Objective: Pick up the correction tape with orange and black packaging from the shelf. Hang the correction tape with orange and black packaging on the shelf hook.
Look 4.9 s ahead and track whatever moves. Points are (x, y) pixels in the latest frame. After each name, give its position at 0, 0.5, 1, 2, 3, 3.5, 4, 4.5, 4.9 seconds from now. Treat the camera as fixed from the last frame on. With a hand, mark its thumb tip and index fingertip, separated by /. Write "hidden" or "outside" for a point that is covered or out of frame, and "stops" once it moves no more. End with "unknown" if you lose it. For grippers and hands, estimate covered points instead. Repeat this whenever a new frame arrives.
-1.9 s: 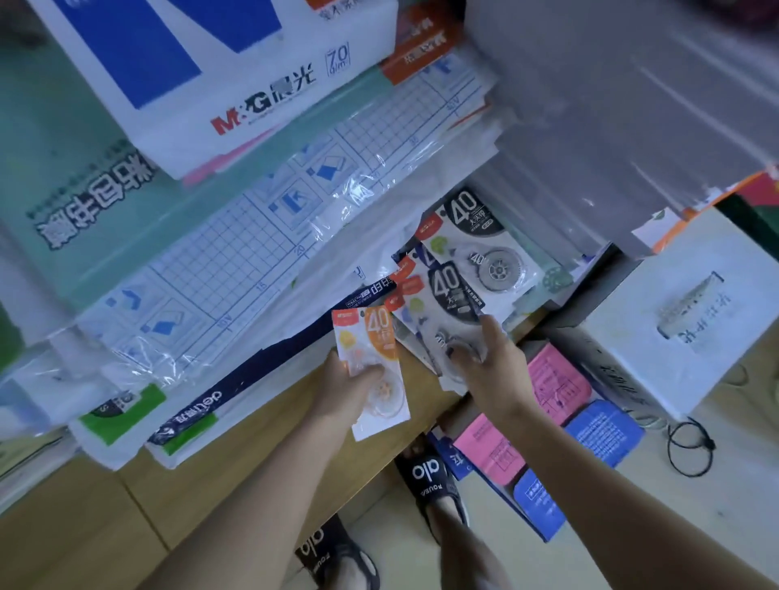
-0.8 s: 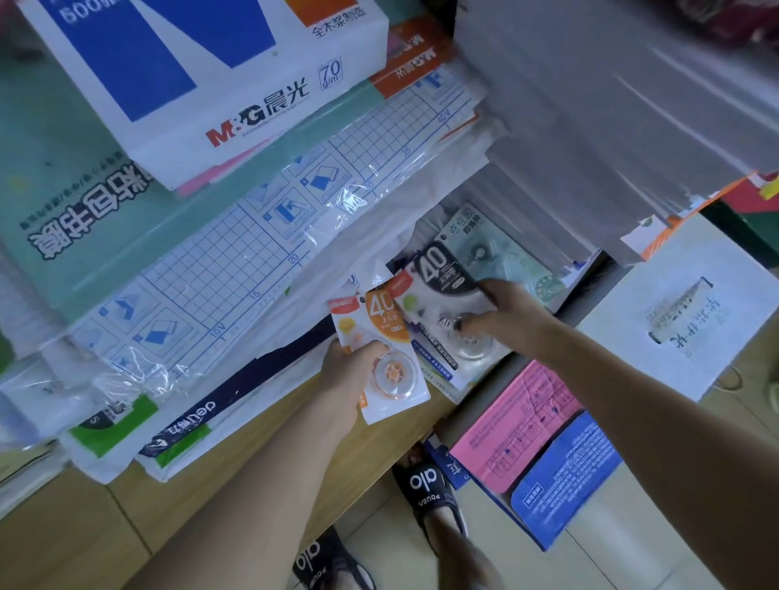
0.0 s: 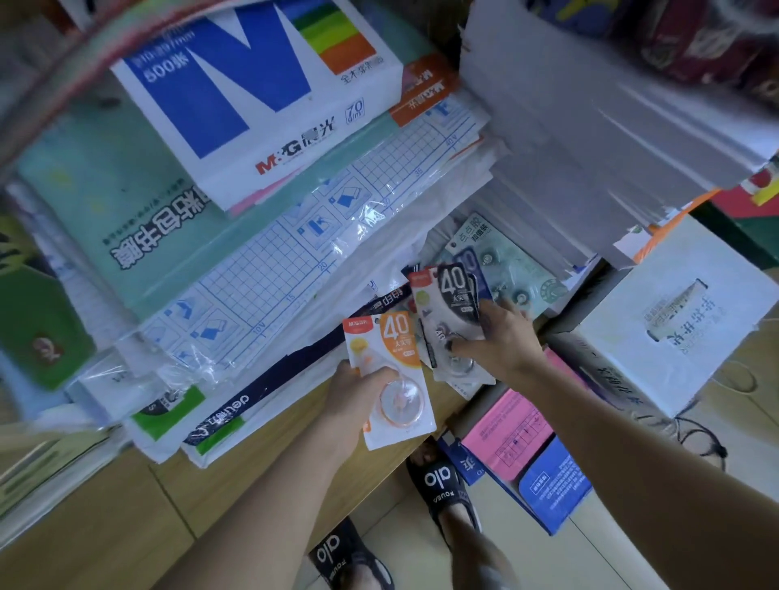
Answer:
orange correction tape pack: (389, 377) (350, 309) hidden hidden hidden hidden hidden hidden hidden
black correction tape pack: (448, 319) (613, 311) hidden hidden hidden hidden hidden hidden hidden
left hand: (396, 375)/(389, 366) (361, 311)/(362, 283) unknown
right hand: (447, 349)/(462, 329) (599, 363)/(592, 315) unknown

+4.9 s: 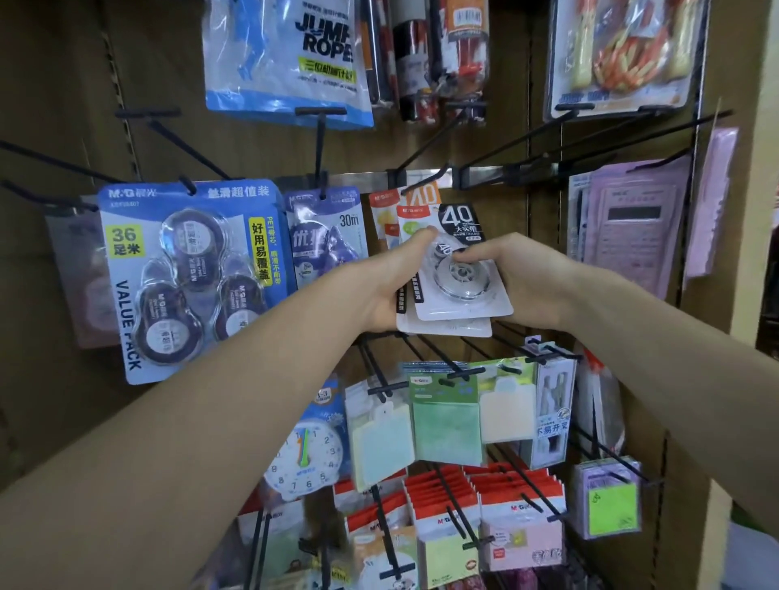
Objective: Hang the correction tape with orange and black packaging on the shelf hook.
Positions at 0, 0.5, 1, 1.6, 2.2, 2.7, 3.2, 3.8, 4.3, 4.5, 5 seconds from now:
orange correction tape pack: (399, 219) (390, 218) (378, 216) (378, 216) hidden hidden hidden hidden hidden hidden hidden
black correction tape pack: (454, 262) (465, 280) (479, 298) (480, 275) (447, 254) (467, 274) (480, 294) (483, 278) (461, 267) (442, 257) (450, 264)
black correction tape pack: (426, 314) (410, 327) (420, 344) (424, 321) (420, 306) (423, 323) (437, 221) (448, 190) (414, 221) (396, 221) (388, 225)
blue correction tape pack: hidden (390, 236) (434, 205) (416, 222) (401, 209) (384, 220) (384, 220) (384, 220) hidden hidden hidden
left hand: (439, 234)/(452, 271) (451, 260)/(425, 239) (464, 284)/(441, 235) (476, 234)/(421, 236) (428, 232)/(438, 271) (447, 252)/(455, 265) (465, 285)/(445, 253) (469, 261)/(444, 236) (462, 237)/(415, 251) (430, 256)/(434, 268) (445, 289)/(432, 280)
right hand: (454, 263)/(433, 257) (468, 297)/(443, 258) (491, 326)/(460, 273) (485, 283)/(451, 271) (442, 258)/(431, 246) (470, 278)/(444, 267) (489, 311)/(458, 260) (492, 293)/(462, 250) (461, 272)/(436, 259) (440, 261)/(425, 254) (447, 271)/(439, 258)

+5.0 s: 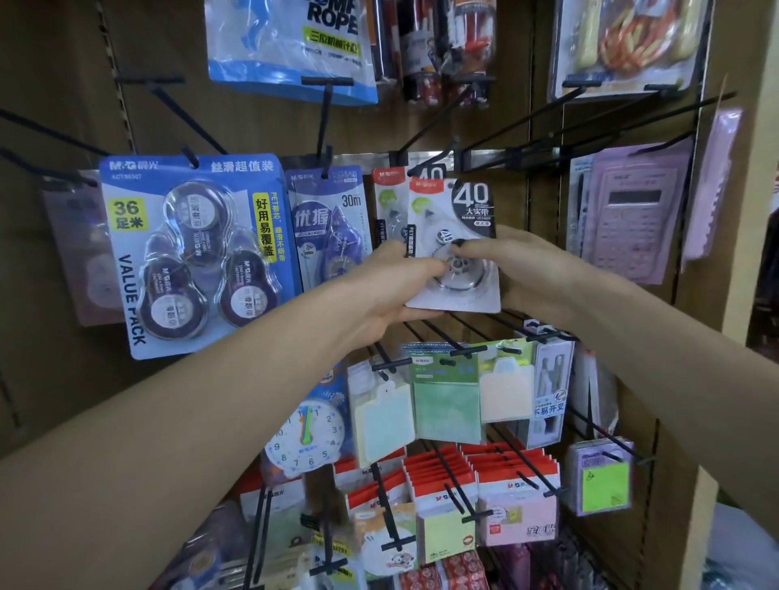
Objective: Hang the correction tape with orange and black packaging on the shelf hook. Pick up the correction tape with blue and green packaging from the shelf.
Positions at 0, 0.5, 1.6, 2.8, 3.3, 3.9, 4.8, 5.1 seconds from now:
black correction tape pack: (453, 244) (462, 217) (415, 228) hidden hidden hidden hidden hidden
left hand: (448, 269)/(434, 260) (462, 266)/(446, 238) (423, 275)/(383, 249) outside outside outside outside outside
right hand: (449, 251)/(442, 239) (472, 236)/(467, 206) (411, 242)/(454, 245) outside outside outside outside outside

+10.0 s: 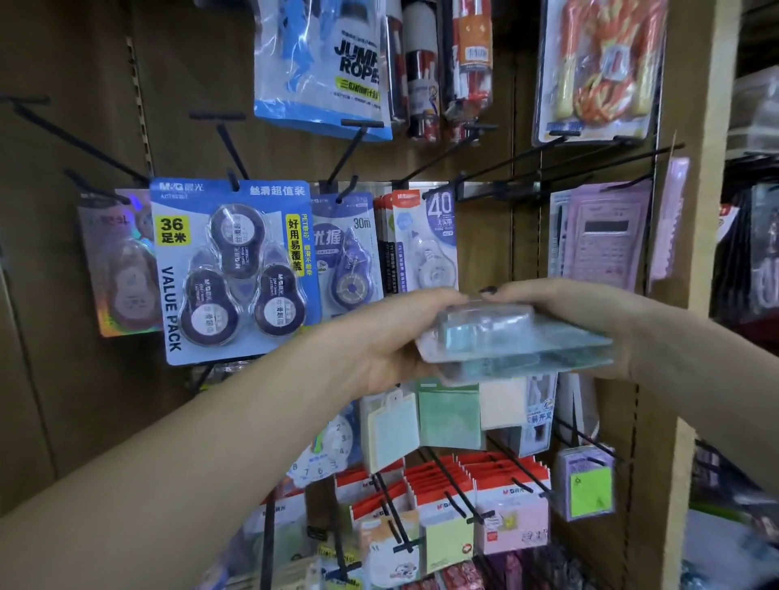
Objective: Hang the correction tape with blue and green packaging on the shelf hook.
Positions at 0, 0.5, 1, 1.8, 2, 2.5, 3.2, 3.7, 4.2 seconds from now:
mint green tape multipack: (517, 364) hidden hidden (628, 176) (619, 175) (541, 201) (500, 208) stops
mint green tape multipack: (505, 333) (527, 331) (566, 318) (567, 277) (563, 276) (540, 275) (503, 264) (526, 283) (538, 267)
left hand: (470, 308)/(481, 320) (518, 310)/(461, 276) (560, 306)/(528, 272) (573, 265)/(525, 234) (576, 260)/(521, 232) (559, 241)/(479, 248) (492, 253)/(492, 280) (507, 275)/(519, 287) (523, 272)/(521, 262)
right hand: (482, 307)/(466, 327) (534, 319)/(521, 278) (579, 316)/(576, 256) (588, 270)/(585, 231) (584, 269)/(578, 234) (545, 266)/(533, 245) (504, 259)/(497, 257) (527, 265)/(517, 260) (560, 277)/(552, 222)

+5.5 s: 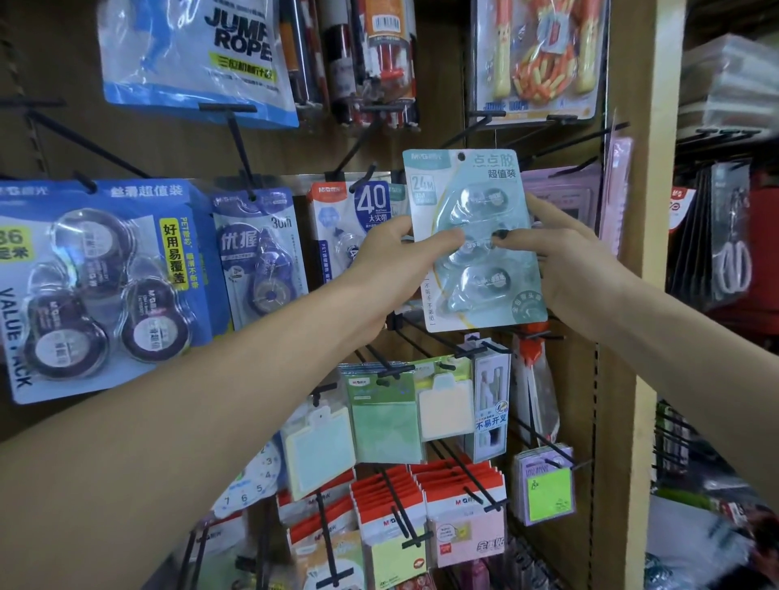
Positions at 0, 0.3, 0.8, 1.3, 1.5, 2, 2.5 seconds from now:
mint green tape multipack: (475, 240) (477, 241) (472, 244) (471, 247) (453, 250) (435, 246) (424, 245)
left hand: (460, 235)/(458, 227) (462, 235)/(460, 227) (456, 242)/(454, 234) (457, 239)/(455, 235) (447, 246)/(434, 260) (440, 274)/(405, 278) (431, 290)/(414, 290)
right hand: (497, 242)/(486, 194) (501, 243)/(497, 198) (493, 250)/(497, 200) (490, 247)/(490, 210) (467, 251)/(464, 220) (439, 248)/(451, 214) (443, 255)/(470, 233)

